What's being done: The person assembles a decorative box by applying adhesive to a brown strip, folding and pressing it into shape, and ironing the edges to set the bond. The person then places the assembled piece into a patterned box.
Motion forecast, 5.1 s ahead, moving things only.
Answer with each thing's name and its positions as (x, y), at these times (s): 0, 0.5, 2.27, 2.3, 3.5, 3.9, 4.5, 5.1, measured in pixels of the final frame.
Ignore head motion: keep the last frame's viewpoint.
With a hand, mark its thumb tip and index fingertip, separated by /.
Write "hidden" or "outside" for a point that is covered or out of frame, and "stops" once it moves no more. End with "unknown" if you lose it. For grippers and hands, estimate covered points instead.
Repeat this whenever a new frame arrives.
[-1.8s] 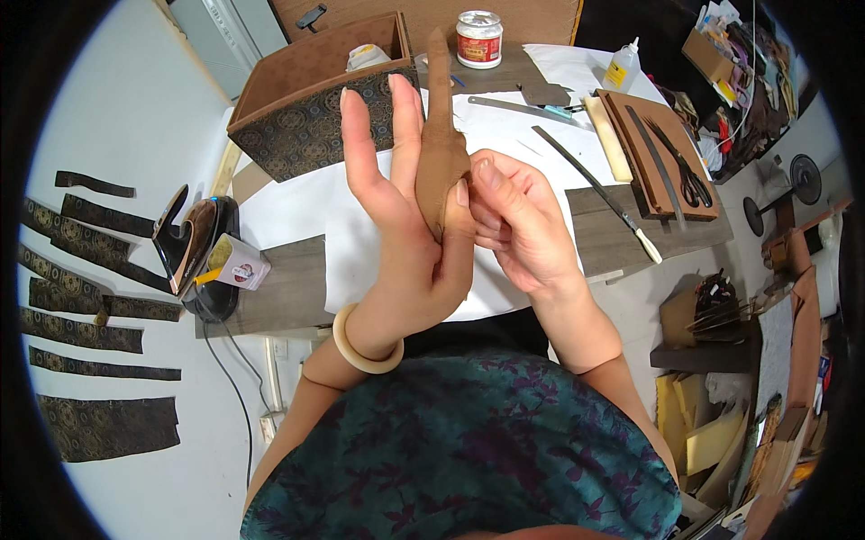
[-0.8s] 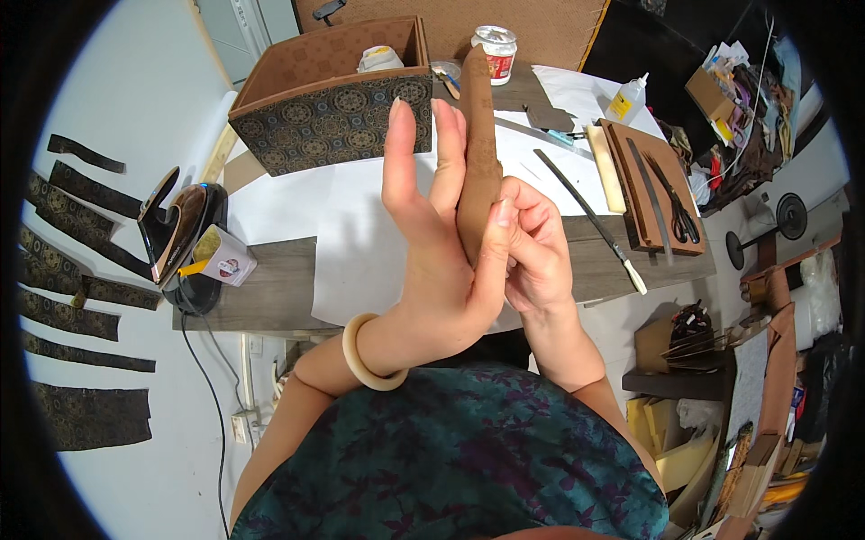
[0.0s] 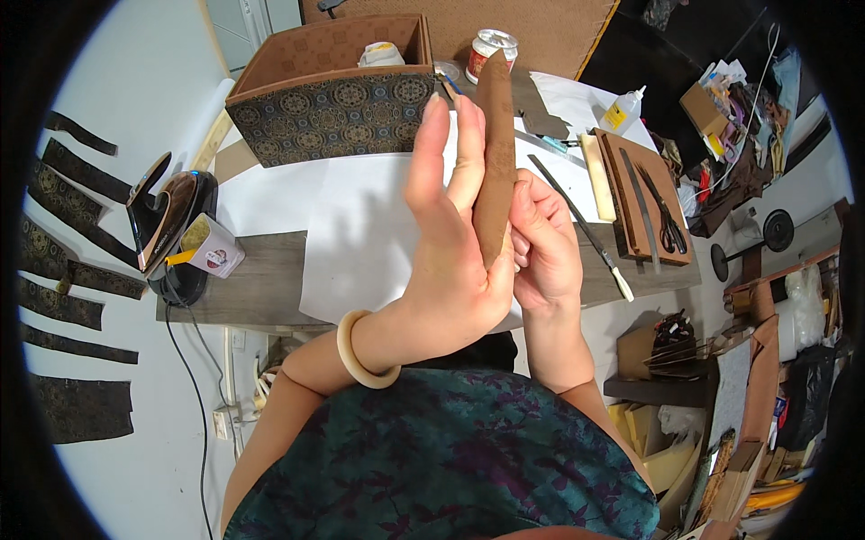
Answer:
brown fabric-covered cardboard panel: (496, 162) (498, 161) (490, 155) (491, 155) (509, 162) (515, 163) (519, 175) (516, 188)
left hand: (498, 215)/(489, 113) (532, 230)/(517, 125) (492, 205)/(443, 100) (493, 205)/(446, 99) (504, 213)/(460, 110) (520, 208)/(460, 102) (487, 198)/(359, 47) (491, 208)/(390, 53)
right hand: (520, 182)/(512, 207) (506, 182)/(502, 203) (516, 157)/(491, 173) (516, 157)/(492, 172) (536, 172)/(515, 193) (527, 173)/(511, 188) (511, 207)/(501, 207) (516, 217)/(509, 220)

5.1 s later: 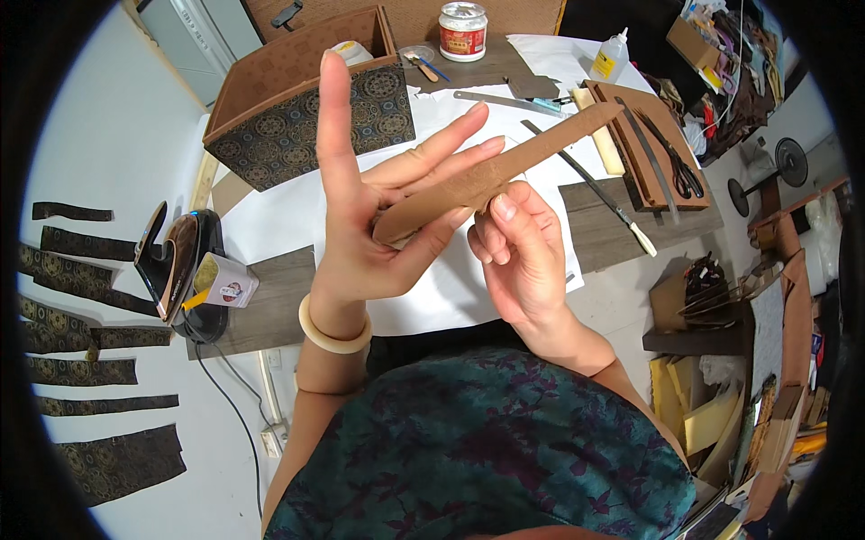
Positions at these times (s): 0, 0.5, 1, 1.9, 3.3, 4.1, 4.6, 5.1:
brown fabric-covered cardboard panel: (495, 173) (494, 174) (494, 172) (500, 178) (505, 167) (507, 161) stops
left hand: (471, 201)/(315, 68) (475, 205)/(321, 70) (474, 207)/(330, 69) (478, 218)/(344, 81) (501, 255)/(394, 86) (501, 229)/(402, 90) (505, 232)/(384, 93) (506, 234)/(392, 95)

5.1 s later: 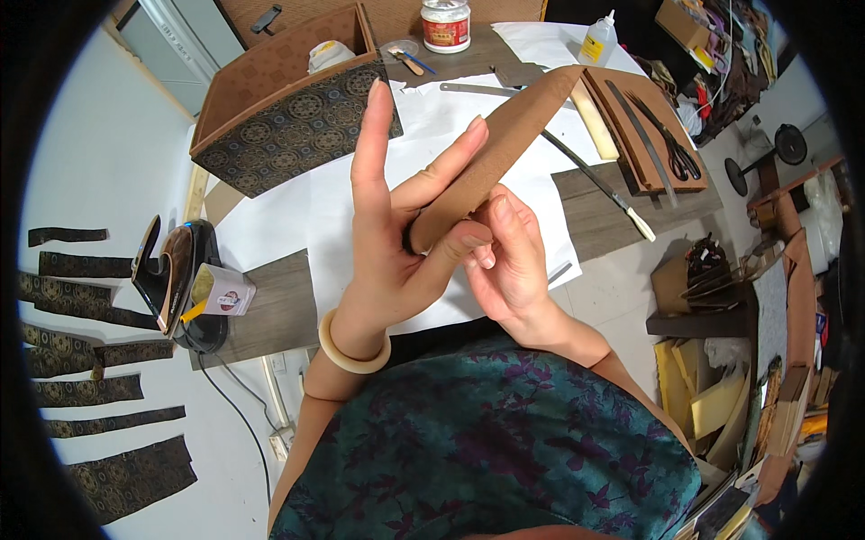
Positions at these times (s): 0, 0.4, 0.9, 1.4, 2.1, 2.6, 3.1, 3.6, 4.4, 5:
brown fabric-covered cardboard panel: (495, 155) (498, 156) (496, 160) (498, 161) (489, 149) (478, 148) (487, 148) (486, 150) (478, 145) (442, 150)
left hand: (491, 232)/(364, 96) (489, 232)/(356, 103) (465, 212)/(369, 113) (469, 215)/(356, 119) (501, 238)/(347, 89) (483, 317)/(342, 93) (502, 306)/(361, 95) (495, 300)/(401, 111) (461, 207)/(318, 114) (417, 185)/(239, 104)
right hand: (491, 193)/(478, 210) (478, 201)/(475, 216) (481, 209)/(476, 218) (496, 203)/(481, 220) (473, 211)/(474, 201) (453, 216)/(446, 212) (457, 217)/(458, 216) (451, 219)/(457, 222) (448, 226)/(446, 219) (440, 159)/(453, 188)

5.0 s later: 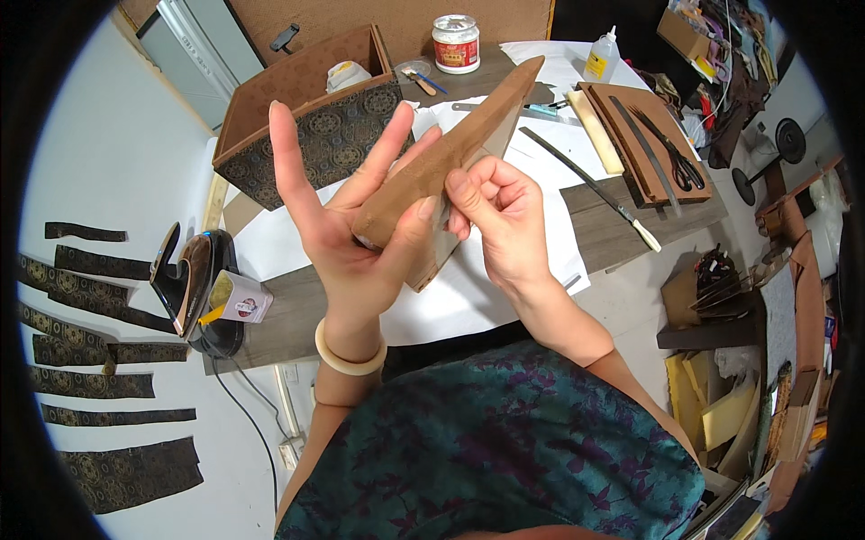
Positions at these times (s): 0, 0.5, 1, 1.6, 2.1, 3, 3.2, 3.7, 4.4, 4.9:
brown fabric-covered cardboard panel: (453, 165) (440, 171) (438, 173) (450, 215) (430, 200) (506, 207) (490, 222) (478, 227) stops
wooden-handled glue brush: (423, 84) (423, 84) (423, 84) (423, 84) (423, 84) (423, 84) (423, 84) (415, 84) (420, 58) (516, 75)
left hand: (431, 195)/(274, 119) (403, 174)/(284, 94) (380, 235)/(317, 117) (386, 250)/(300, 185) (351, 237)/(265, 166) (409, 237)/(387, 208) (408, 252)/(389, 236) (376, 250)/(369, 239) (388, 239)/(389, 233) (381, 248)/(378, 256)
right hand: (451, 174)/(463, 200) (481, 146)/(502, 154) (518, 140)/(540, 83) (519, 212)/(564, 147) (511, 143)/(525, 54) (430, 133)/(441, 115) (450, 110)/(463, 116) (417, 95)/(429, 88) (431, 57)/(434, 64) (525, 73)/(521, 70)

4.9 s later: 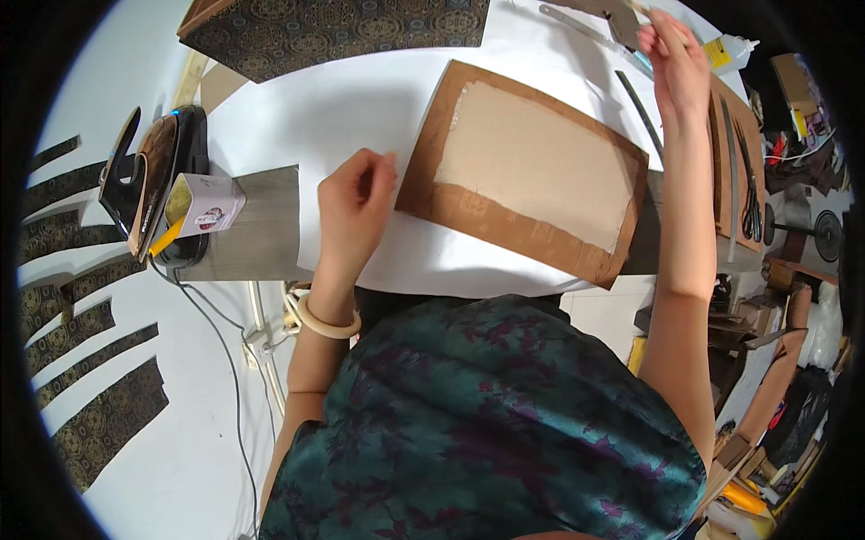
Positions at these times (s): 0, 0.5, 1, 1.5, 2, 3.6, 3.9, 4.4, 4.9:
wooden-handled glue brush: (651, 19) (563, 171) (510, 204) (490, 201) (485, 204) (569, 84) (577, 86) (579, 93) (575, 95)
left hand: (397, 166)/(390, 175) (418, 188)/(413, 188) (402, 182)/(400, 184) (405, 186)/(401, 188) (401, 184)/(400, 179) (458, 74)/(444, 73) (456, 74)/(446, 72) (441, 70)/(434, 70) (449, 78)/(442, 74)
right hand: (660, 22)/(652, 13) (580, 148)/(565, 144) (493, 194)/(495, 190) (474, 193)/(478, 191) (478, 194)/(483, 198) (585, 84)/(574, 82) (579, 83)/(570, 81) (573, 84)/(566, 83) (566, 82)/(561, 86)

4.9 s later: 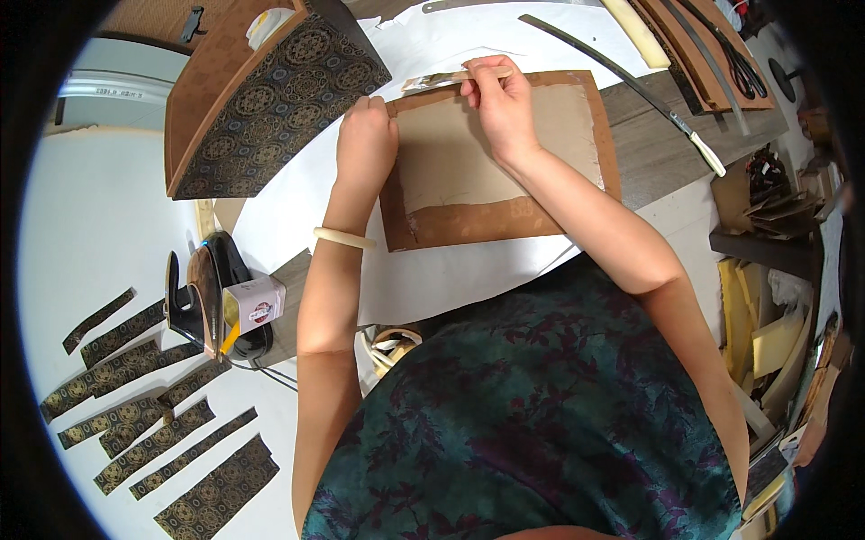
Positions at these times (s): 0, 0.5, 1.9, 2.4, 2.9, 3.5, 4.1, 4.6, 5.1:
wooden-handled glue brush: (459, 77) (462, 74) (430, 101) (421, 91) (422, 83) (447, 63) outside outside outside
left hand: (386, 117)/(380, 117) (391, 116)/(384, 118) (371, 115)/(371, 125) (372, 118)/(373, 122) (377, 125)/(376, 123) (412, 131)/(388, 100) (440, 153)/(440, 143) (391, 137)/(420, 139) (729, 264)/(738, 201)
right hand: (471, 63)/(470, 68) (476, 61)/(475, 65) (437, 90)/(434, 91) (424, 74)/(424, 80) (433, 58)/(436, 67) (473, 49)/(471, 52) outside outside (761, 210)/(735, 169)

